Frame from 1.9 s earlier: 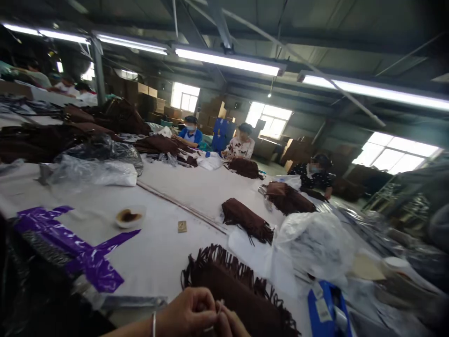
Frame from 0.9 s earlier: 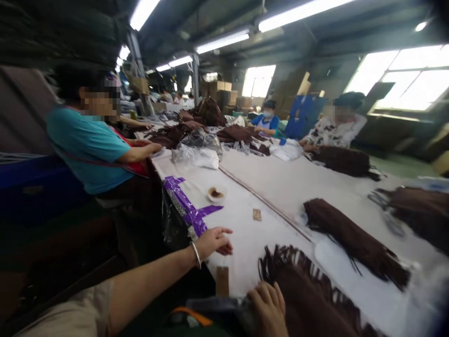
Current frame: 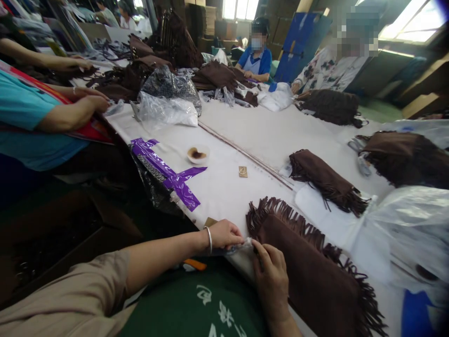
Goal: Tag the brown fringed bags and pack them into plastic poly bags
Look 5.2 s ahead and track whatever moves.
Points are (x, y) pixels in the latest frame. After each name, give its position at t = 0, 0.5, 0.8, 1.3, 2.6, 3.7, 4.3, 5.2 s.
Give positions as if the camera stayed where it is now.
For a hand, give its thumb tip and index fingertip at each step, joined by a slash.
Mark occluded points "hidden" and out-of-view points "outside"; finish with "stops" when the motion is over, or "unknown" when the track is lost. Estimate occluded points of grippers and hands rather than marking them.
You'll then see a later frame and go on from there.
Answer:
plastic-wrapped bag strap: (228, 249) (233, 251) (230, 251) (228, 251) (281, 212) (301, 230) (268, 209) (240, 207)
brown paper hang tag with string: (210, 223) (213, 222) hidden hidden (249, 262) (248, 261) hidden hidden
left hand: (245, 242)/(243, 244) (244, 242)/(246, 244) (250, 245)/(249, 248) (244, 242)/(237, 244) (263, 239)/(259, 241) (262, 241)/(261, 242) (264, 236)/(257, 244) (252, 233)/(252, 232)
right hand: (257, 256)/(255, 243) (264, 261)/(253, 254) (260, 257)/(256, 249) (255, 248)/(250, 239) (271, 235)/(266, 232) (274, 237)/(271, 235) (264, 230)/(258, 232) (244, 248)/(238, 246)

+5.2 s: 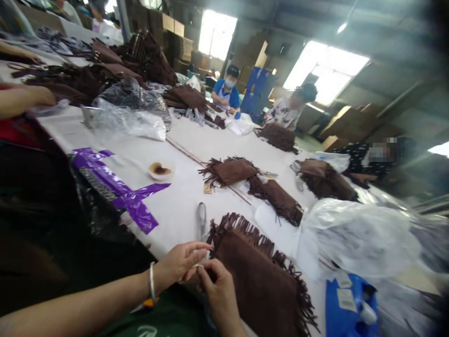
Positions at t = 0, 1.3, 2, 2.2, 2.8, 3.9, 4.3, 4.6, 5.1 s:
plastic-wrapped bag strap: (201, 225) (237, 225) (244, 239) (244, 240) (226, 226) (221, 222) (258, 294) (258, 294) (223, 318)
left hand: (209, 250)/(212, 249) (199, 250)/(198, 250) (214, 253)/(216, 254) (214, 254)/(216, 254) (218, 260)/(216, 264) (216, 254)/(216, 262) (212, 264)/(217, 263) (211, 252)/(207, 258) (218, 262)/(220, 261)
right hand: (202, 267)/(197, 266) (222, 252)/(220, 253) (229, 252)/(226, 249) (229, 253)/(226, 248) (220, 247)/(217, 247) (241, 250)/(238, 253) (224, 262)/(223, 266) (222, 266)/(221, 268) (226, 259)/(224, 264)

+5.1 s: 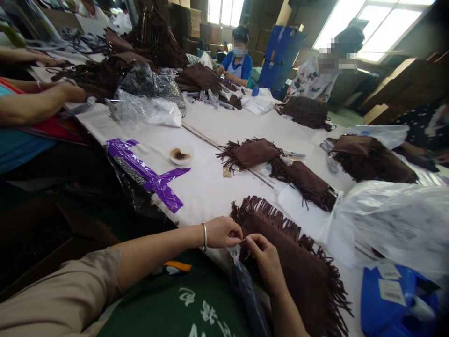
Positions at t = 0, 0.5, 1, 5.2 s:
right hand: (248, 239)/(245, 244) (253, 235)/(249, 239) (266, 238)/(266, 233) (247, 239)/(243, 237)

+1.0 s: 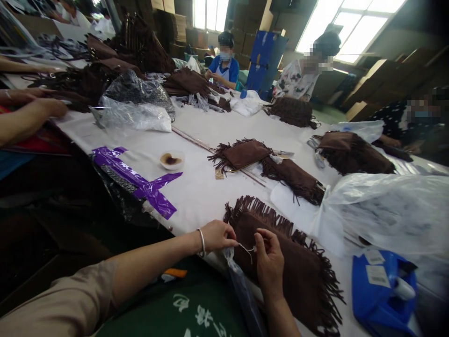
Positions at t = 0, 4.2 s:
plastic-wrapped bag strap: (243, 295) (243, 284)
right hand: (259, 237)/(259, 232) (241, 240)/(237, 238)

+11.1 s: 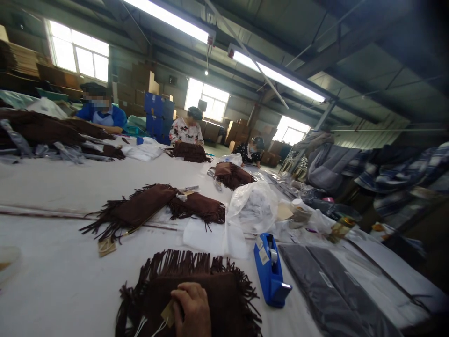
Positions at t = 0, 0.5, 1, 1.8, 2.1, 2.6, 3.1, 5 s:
brown fringed bag: (193, 300) (193, 300) (193, 300) (193, 300) (193, 300) (196, 313) (188, 306) (185, 303)
brown paper hang tag with string: (168, 312) (171, 311) (172, 314) (177, 311) (177, 311) (177, 311) (157, 308) (164, 301)
right hand: (179, 305)/(172, 295) (180, 304)/(173, 294) (183, 306)/(181, 291) outside outside outside outside unknown

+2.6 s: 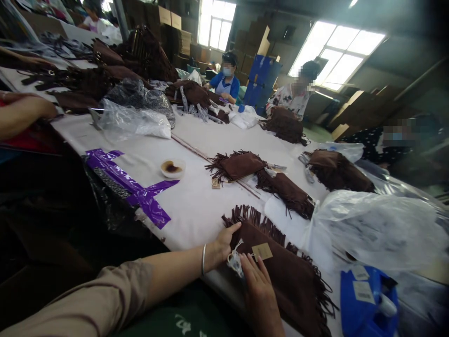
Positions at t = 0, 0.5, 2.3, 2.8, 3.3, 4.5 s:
brown fringed bag: (279, 271) (274, 261) (265, 255) (265, 255) (263, 252) (260, 257)
plastic-wrapped bag strap: (237, 267) (224, 266) (286, 335) stops
brown paper hang tag with string: (262, 251) (247, 241) (258, 243) stops
left hand: (242, 226)/(249, 231) (246, 233)/(248, 221) (214, 224)/(215, 222) (269, 301)/(292, 287) (280, 296)/(295, 289) (281, 288)/(280, 295)
right hand: (252, 281)/(241, 258) (224, 271)/(223, 249) unknown

